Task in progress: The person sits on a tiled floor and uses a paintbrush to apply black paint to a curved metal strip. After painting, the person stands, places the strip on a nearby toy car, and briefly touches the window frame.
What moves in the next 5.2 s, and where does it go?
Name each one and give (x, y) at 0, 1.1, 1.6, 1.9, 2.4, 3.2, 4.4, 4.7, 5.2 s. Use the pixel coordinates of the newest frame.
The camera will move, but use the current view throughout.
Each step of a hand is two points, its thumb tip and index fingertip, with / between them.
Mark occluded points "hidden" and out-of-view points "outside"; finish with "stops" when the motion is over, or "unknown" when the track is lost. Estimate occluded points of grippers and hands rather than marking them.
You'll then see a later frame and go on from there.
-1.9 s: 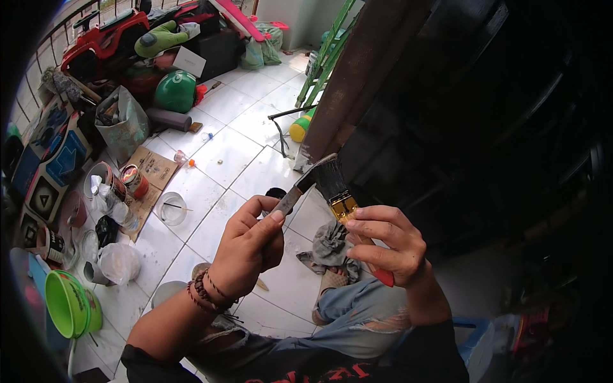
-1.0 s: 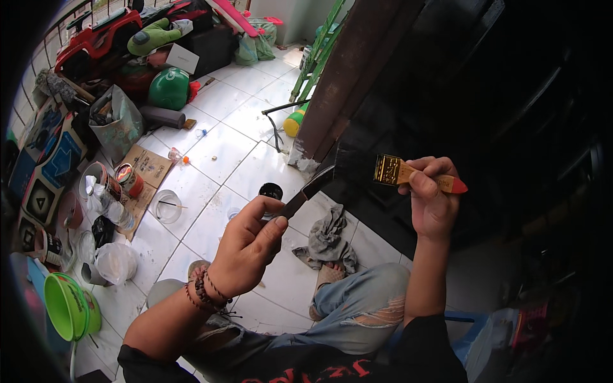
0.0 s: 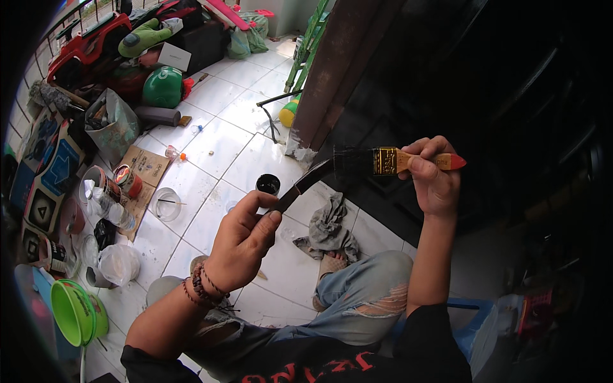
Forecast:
curved black metal strip (knife-like): (299, 189) (286, 181) (293, 179) (308, 206) (308, 187) (293, 185) (295, 180) (295, 180) (290, 184)
paintbrush with red-tipped wooden handle: (397, 161) (384, 186) (402, 173) (375, 177) (400, 152) (366, 147) (382, 175) (394, 176) (416, 181)
left hand: (279, 214)/(280, 208) (267, 208)/(270, 209) (269, 206)/(281, 211) (289, 221)/(298, 235) (285, 218)/(295, 232) (279, 219)/(294, 230) (282, 214)/(285, 220) stops
right hand: (418, 160)/(422, 154) (388, 210)/(395, 214) (418, 183)/(436, 163) (405, 173)/(414, 150) (424, 148)/(434, 140) (390, 139)/(397, 130) (382, 211)/(417, 205) (391, 214)/(427, 210) (430, 211)/(458, 202)

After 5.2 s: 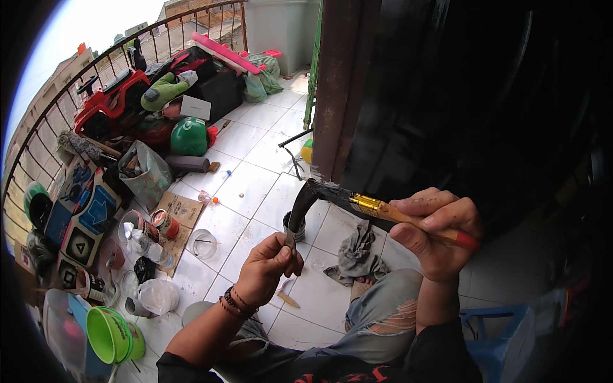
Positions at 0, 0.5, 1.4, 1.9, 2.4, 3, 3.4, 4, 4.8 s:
curved black metal strip (knife-like): (296, 219) (305, 223) (291, 220) (292, 223) (292, 222) (295, 222) (293, 224) (286, 216) (300, 259)
paintbrush with red-tipped wooden handle: (379, 208) (373, 175) (351, 196) (342, 213) (365, 197) (375, 171) (376, 172) (377, 169) (351, 203)
left hand: (289, 246)/(294, 249) (296, 252)/(298, 258) (287, 252)/(290, 260) (285, 250)/(288, 257) (284, 248)/(288, 255) (288, 249)/(292, 254) (284, 250)/(288, 255) (275, 244)/(281, 247) (297, 284)/(301, 289)
right hand: (398, 232)/(424, 220) (395, 164)/(398, 160) (372, 227)/(396, 213) (359, 243)/(378, 237) (376, 226)/(398, 227) (396, 165)/(400, 162) (402, 167)/(412, 163) (397, 170)/(414, 167) (376, 183)/(378, 177)

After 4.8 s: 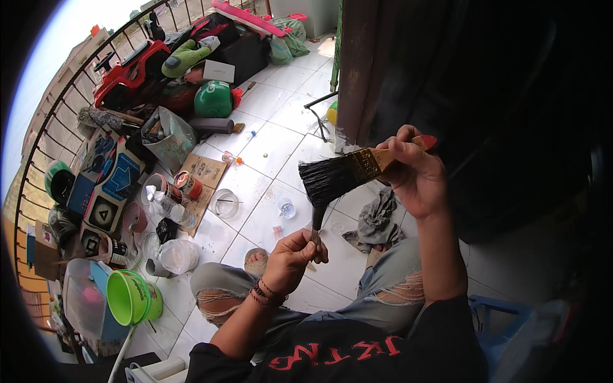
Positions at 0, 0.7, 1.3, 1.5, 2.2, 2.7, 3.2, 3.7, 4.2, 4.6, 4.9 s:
curved black metal strip (knife-like): (317, 216) (306, 242) (304, 247) (301, 245) (303, 241) (311, 246) (310, 244) (307, 244) (306, 249) (306, 240) (304, 248)
paintbrush with red-tipped wooden handle: (372, 162) (330, 156) (311, 185) (309, 186) (320, 187) (320, 212) (326, 206) (302, 230) (300, 240) (293, 254) (301, 233)
left hand: (312, 242)/(315, 248) (305, 260)/(309, 264) (297, 258)/(303, 263) (296, 259)/(301, 264) (299, 260)/(304, 263) stops
right hand: (399, 143)/(401, 138) (339, 149)/(344, 142) (309, 167)/(314, 161) (311, 172)/(315, 165) (329, 175)/(333, 170) (338, 203)/(344, 197) (339, 211)/(350, 200) (312, 249)/(311, 245) (313, 262)/(309, 259) (312, 265)/(307, 260) (316, 250)/(317, 243)

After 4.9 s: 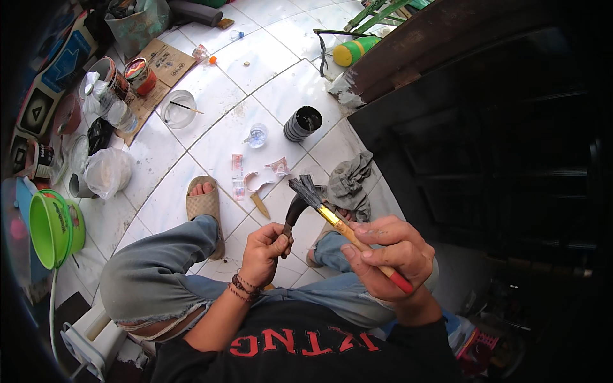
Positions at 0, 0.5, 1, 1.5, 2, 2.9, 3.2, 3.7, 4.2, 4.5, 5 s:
curved black metal strip (knife-like): (292, 214) (291, 206) (291, 215) (294, 217) (288, 219) (293, 213) (292, 212) (291, 206) (306, 231) (308, 228) (303, 233)
paintbrush with red-tipped wooden handle: (336, 222) (330, 252) (355, 246) (344, 225) (335, 237) (344, 216) (358, 210) (326, 257) (365, 201) (403, 199) (374, 215)
left hand: (288, 235)/(289, 237) (283, 234)/(289, 233) (288, 236)/(289, 236) (286, 235)/(290, 235) (284, 235)/(288, 236) (281, 233)/(285, 232) (282, 233)/(284, 230) (282, 233)/(285, 234) (296, 255)/(298, 260) stops
right hand: (350, 250)/(372, 252) (350, 274)/(364, 274) (364, 270)/(384, 276) (360, 253)/(373, 259) (346, 263)/(354, 269) (347, 248)/(359, 253) (352, 243)/(364, 250) (343, 274)/(363, 275) (397, 195)/(398, 192) (424, 196)/(426, 193) (416, 203)/(420, 200)

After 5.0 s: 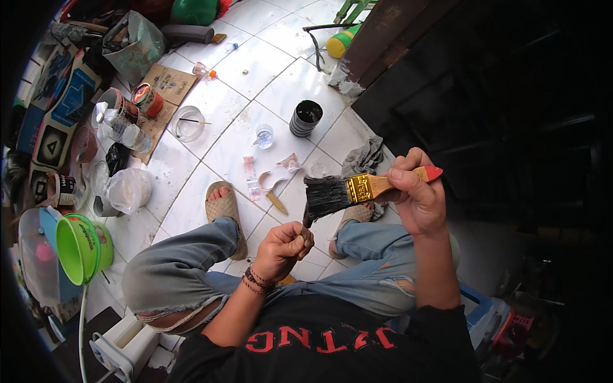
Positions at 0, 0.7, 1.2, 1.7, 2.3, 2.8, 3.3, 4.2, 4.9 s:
curved black metal strip (knife-like): (307, 216) (283, 194) (287, 198) (323, 227) (314, 209) (322, 203) (312, 186) (215, 138) (208, 160)
paintbrush with red-tipped wooden handle: (369, 187) (431, 156) (412, 174) (374, 196) (452, 137) (508, 153) (486, 178) (439, 176) (422, 149)
left hand: (302, 238)/(305, 241) (287, 226)/(292, 239) (292, 231)/(295, 245) (314, 254)/(316, 267) (310, 242)/(319, 252) (327, 238)/(328, 234) (287, 239)/(282, 227) (217, 156)/(217, 156) (214, 173)/(212, 173)
right hand: (410, 168)/(415, 165) (462, 156)/(461, 155) (445, 173)/(448, 168) (408, 175)/(419, 166) (479, 147)/(479, 146) (527, 168)/(525, 166) (523, 176)/(510, 171) (456, 157)/(447, 169) (417, 137)/(414, 136)

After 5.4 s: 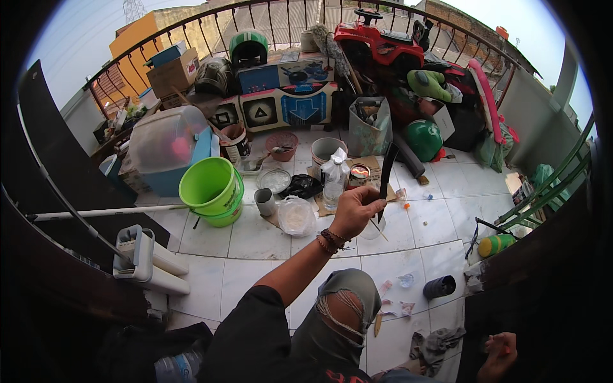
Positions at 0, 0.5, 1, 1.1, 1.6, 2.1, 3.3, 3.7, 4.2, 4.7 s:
curved black metal strip (knife-like): (386, 177) (411, 248) (409, 262) (402, 249) (407, 277) (306, 194) (194, 209) (280, 144) (414, 70) (432, 98)
paintbrush with red-tipped wooden handle: (500, 349) (469, 329) (458, 339) (458, 334) (461, 321) (539, 282) hidden (537, 187) hidden hidden
left hand: (385, 202)/(383, 200) (419, 264)/(414, 264) (414, 276)/(410, 277) (405, 264)/(402, 264) (416, 286)/(412, 288) (323, 212)/(316, 217) (204, 229)/(200, 231) (291, 162)/(286, 163) (421, 78)/(419, 77) (436, 101)/(433, 100)
right hand: (500, 337)/(497, 333) (467, 317)/(461, 324) (451, 334)/(450, 339) (451, 330)/(450, 334) (451, 314)/(450, 319) (534, 273)/(536, 297) (556, 205)/(557, 233) (531, 179)/(533, 193) (525, 116)/(526, 127) (535, 162)/(538, 168)

